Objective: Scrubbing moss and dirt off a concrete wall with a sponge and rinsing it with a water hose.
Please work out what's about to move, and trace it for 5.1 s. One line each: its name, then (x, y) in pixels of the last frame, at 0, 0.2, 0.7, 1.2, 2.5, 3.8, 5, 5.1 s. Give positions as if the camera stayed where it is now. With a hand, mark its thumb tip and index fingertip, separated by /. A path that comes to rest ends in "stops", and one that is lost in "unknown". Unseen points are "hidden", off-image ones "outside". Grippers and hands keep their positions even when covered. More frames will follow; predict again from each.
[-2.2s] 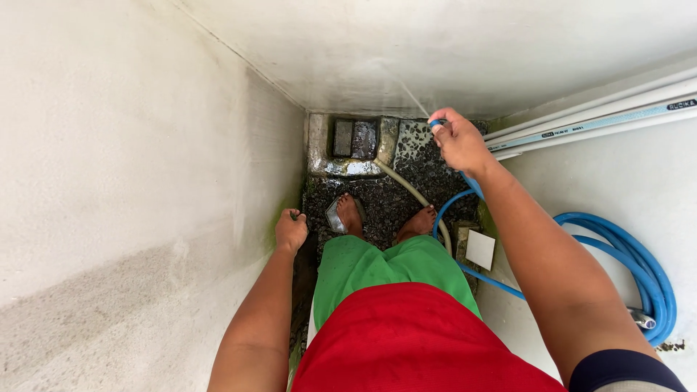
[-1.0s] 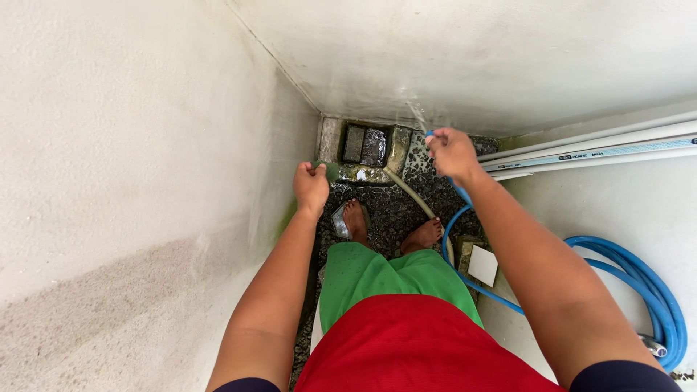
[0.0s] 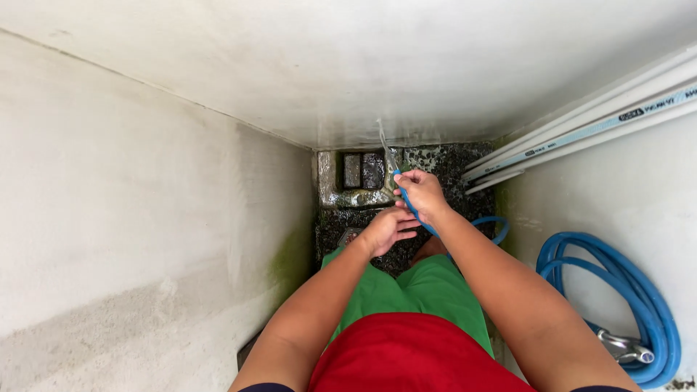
blue water hose: (409, 205) (415, 198) (386, 188) (361, 193) (244, 155) (277, 155) (399, 162) (398, 162)
green and yellow scouring sponge: (394, 183) (404, 180) (434, 159) (456, 138) (290, 45) (333, 73) (534, 72) (515, 83)
left hand: (408, 214)/(414, 211) (420, 207)/(426, 208) (378, 172)/(383, 177) (352, 165)/(358, 170) (233, 115)/(248, 122) (278, 116)/(287, 129) (404, 124)/(406, 138) (399, 126)/(402, 138)
right hand: (396, 177)/(396, 181) (406, 171)/(407, 174) (438, 155)/(449, 152) (459, 139)/(467, 141) (264, 74)/(265, 47) (365, 66)/(362, 78) (557, 77)/(535, 77) (544, 85)/(521, 85)

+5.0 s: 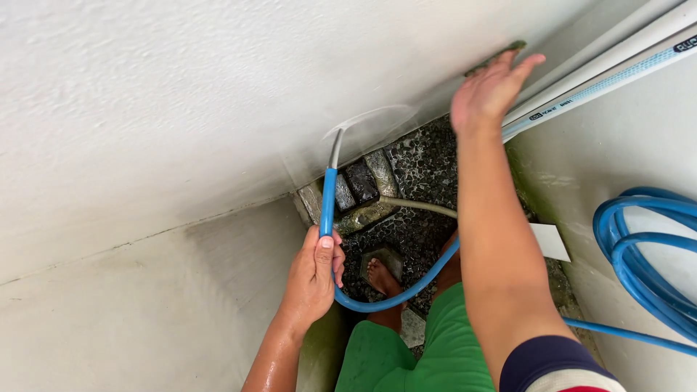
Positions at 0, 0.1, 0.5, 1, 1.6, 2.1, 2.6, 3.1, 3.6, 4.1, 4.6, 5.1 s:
blue water hose: (342, 298) (342, 295) (310, 313) (289, 312) (281, 322) (260, 341) (266, 344) (280, 311) (286, 292) (286, 291) (287, 296) (294, 286)
green and yellow scouring sponge: (495, 58) (473, 76) (456, 90) (373, 139) (269, 165) (230, 184) (231, 183) (234, 180) (243, 178) (233, 180) (278, 167) (255, 167)
left hand: (329, 237)/(341, 245) (324, 237)/(336, 244) (285, 262)/(301, 267) (253, 262)/(272, 267) (245, 275)/(265, 278) (217, 294)/(239, 294) (228, 292)/(248, 294) (243, 270)/(258, 270) (253, 260)/(266, 262) (253, 258)/(269, 260) (255, 256)/(269, 258) (270, 249)/(281, 250)
right hand: (533, 65)/(498, 57) (517, 76)/(482, 71) (504, 91)/(467, 78) (423, 128)/(383, 133) (320, 141)/(291, 148) (271, 162)/(252, 168) (254, 160)/(237, 162) (250, 161)/(229, 160) (261, 158)/(241, 162) (257, 172)/(234, 175) (295, 150)/(276, 149) (277, 150)/(261, 159)

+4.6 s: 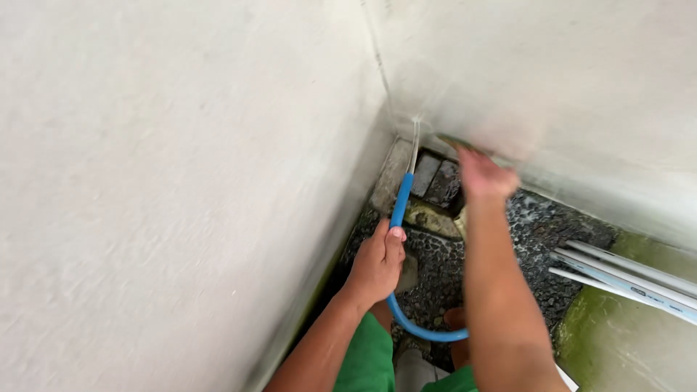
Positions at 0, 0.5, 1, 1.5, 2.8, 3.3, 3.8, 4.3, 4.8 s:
blue water hose: (396, 313) (414, 309) (448, 321) (519, 340) (478, 247) (496, 319) (459, 289) (457, 288) (472, 297)
green and yellow scouring sponge: (466, 147) (458, 122) (524, 160) (572, 200) (638, 245) (612, 246) (527, 234) (531, 230) (541, 246)
left hand: (400, 226)/(404, 240) (427, 237)/(424, 247) (466, 247)/(461, 262) (532, 277)/(521, 290) (478, 275)/(458, 276) (512, 287)/(497, 294) (473, 265)/(461, 273) (471, 269)/(458, 273) (490, 275)/(471, 276)
right hand: (520, 159)/(489, 130) (516, 141)/(469, 122) (571, 193)/(527, 164) (621, 238)/(573, 203) (645, 245)/(625, 243) (612, 262)/(595, 243) (535, 244)/(518, 225) (528, 236)/(517, 226) (550, 252)/(531, 238)

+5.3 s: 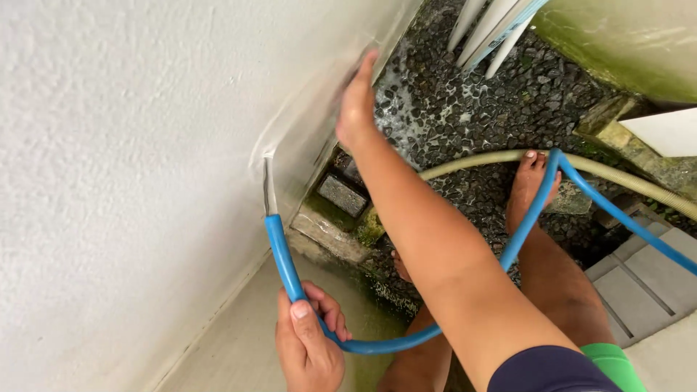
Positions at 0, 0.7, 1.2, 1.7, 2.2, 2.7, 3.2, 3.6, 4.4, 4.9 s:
blue water hose: (338, 342) (343, 342) (344, 326) (352, 319) (354, 255) (357, 246) (355, 251) (338, 256) (343, 271) (347, 266)
green and yellow scouring sponge: (363, 61) (356, 56) (351, 31) (356, 10) (368, 26) (376, 58) (361, 63) (336, 71) (302, 132) (331, 128)
left hand: (296, 305)/(321, 299) (296, 296)/(320, 291) (296, 267)/(320, 270) (298, 251)/(322, 255) (313, 201)/(331, 204) (326, 194)/(341, 198) (327, 196)/(340, 204) (308, 208)/(322, 215) (312, 220)/(321, 228) (309, 221)/(319, 227)
right hand: (366, 56)/(362, 61) (347, 46)/(366, 43) (309, 55)/(349, 35) (304, 32)/(366, 7) (311, 55)/(376, 8) (356, 63)/(384, 43) (374, 54)/(371, 41) (341, 67)/(343, 63) (340, 93)/(311, 109) (354, 104)/(332, 95)

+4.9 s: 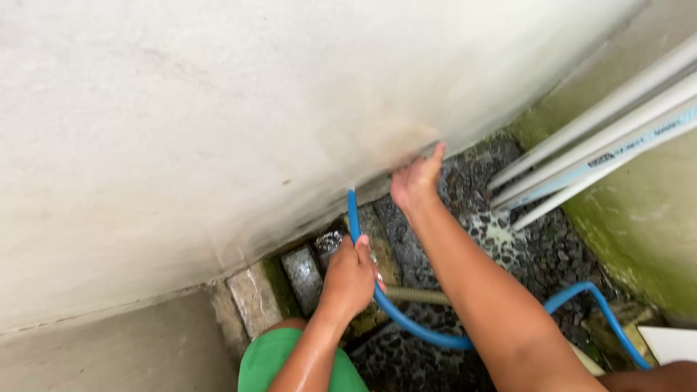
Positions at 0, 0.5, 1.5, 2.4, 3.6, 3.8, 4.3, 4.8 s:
blue water hose: (387, 306) (389, 305) (381, 312) (419, 258) (421, 193) (411, 193) (380, 203) (551, 239)
green and yellow scouring sponge: (409, 161) (366, 172) (347, 182) (371, 169) (404, 170) (396, 171) (364, 183) (363, 176)
left hand: (366, 230)/(367, 247) (370, 233)/(366, 247) (356, 241)/(354, 256) (407, 222)/(409, 230) (470, 214)/(474, 205) (449, 217)/(444, 195) (361, 188)/(374, 181) (364, 183)/(365, 177)
right hand: (454, 137)/(418, 137) (441, 134)/(391, 153) (424, 149)/(372, 160) (398, 151)/(387, 153) (409, 161)/(412, 154) (401, 159)/(403, 154) (378, 185)/(379, 170) (389, 217)/(382, 212)

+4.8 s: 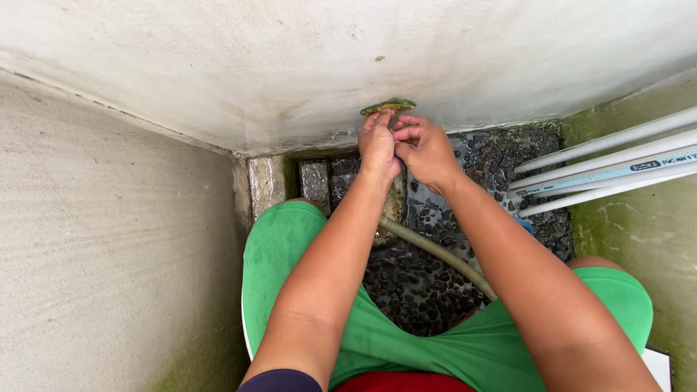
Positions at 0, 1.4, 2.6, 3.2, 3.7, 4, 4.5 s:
blue water hose: (525, 223) (412, 127) (372, 48) (376, 41) (374, 45) (368, 39) (373, 36)
green and yellow scouring sponge: (389, 107) (294, 96) (252, 124) (273, 127) (261, 95) (265, 123) (107, 65)
left hand: (386, 113)/(390, 109) (285, 94)/(292, 99) (253, 120)/(256, 122) (257, 128)/(266, 125) (287, 97)/(260, 87) (269, 120)/(271, 125) (180, 70)/(133, 73)
right hand: (395, 146)/(391, 139) (414, 124)/(421, 123) (334, 48)/(344, 39) (338, 42)/(350, 42) (340, 47)/(351, 44) (337, 51)/(345, 46) (342, 44)/(349, 43)

